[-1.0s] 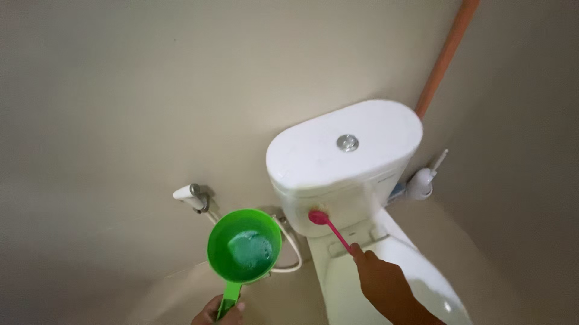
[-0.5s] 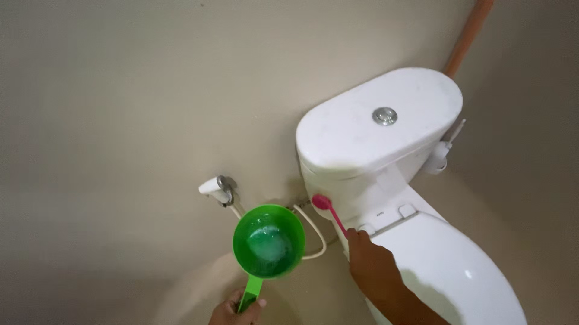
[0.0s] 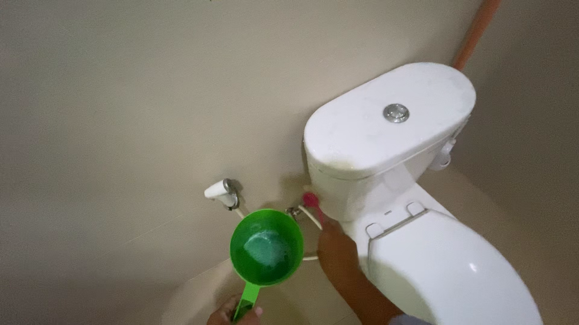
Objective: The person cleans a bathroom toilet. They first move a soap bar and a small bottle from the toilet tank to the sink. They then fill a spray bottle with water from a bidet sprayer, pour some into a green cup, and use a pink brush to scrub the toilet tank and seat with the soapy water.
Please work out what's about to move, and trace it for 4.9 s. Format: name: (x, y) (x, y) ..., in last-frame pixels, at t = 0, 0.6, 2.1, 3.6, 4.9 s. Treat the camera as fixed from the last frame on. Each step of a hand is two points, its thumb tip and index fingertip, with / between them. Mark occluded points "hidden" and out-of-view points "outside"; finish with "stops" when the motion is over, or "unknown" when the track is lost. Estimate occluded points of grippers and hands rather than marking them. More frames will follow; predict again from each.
green plastic dipper cup: (266, 248) (260, 239) (260, 177) (316, 181) (420, 225)
pink scrub brush: (319, 213) (306, 202) (444, 161) (443, 157) (437, 231)
left hand: (256, 308)/(249, 300) (252, 293)/(247, 291) (229, 234)/(226, 240) (276, 259)/(267, 264) (405, 274)/(391, 275)
right hand: (325, 232)/(326, 215) (310, 213)/(313, 211) (449, 155)/(445, 174) (449, 165)/(440, 188) (457, 237)/(448, 232)

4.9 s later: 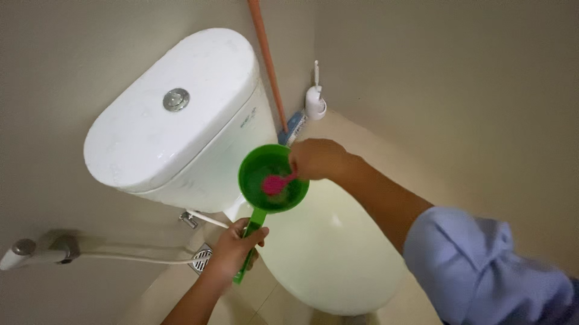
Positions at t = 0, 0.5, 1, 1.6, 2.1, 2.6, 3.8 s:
green plastic dipper cup: (272, 180) (258, 203) (287, 238) (301, 228) (240, 215) (62, 116) (84, 132)
pink scrub brush: (289, 178) (290, 148) (296, 149) (289, 138) (294, 121) (289, 141) (263, 185)
left hand: (268, 230)/(262, 236) (254, 249)/(251, 256) (276, 292)/(274, 294) (278, 273)/(274, 265) (195, 284)/(198, 279) outside (16, 219)/(41, 242)
right hand: (305, 177)/(300, 175) (304, 150)/(299, 155) (290, 151)/(294, 154) (292, 142)/(298, 145) (304, 120)/(312, 122) (288, 131)/(296, 132) (261, 185)/(270, 187)

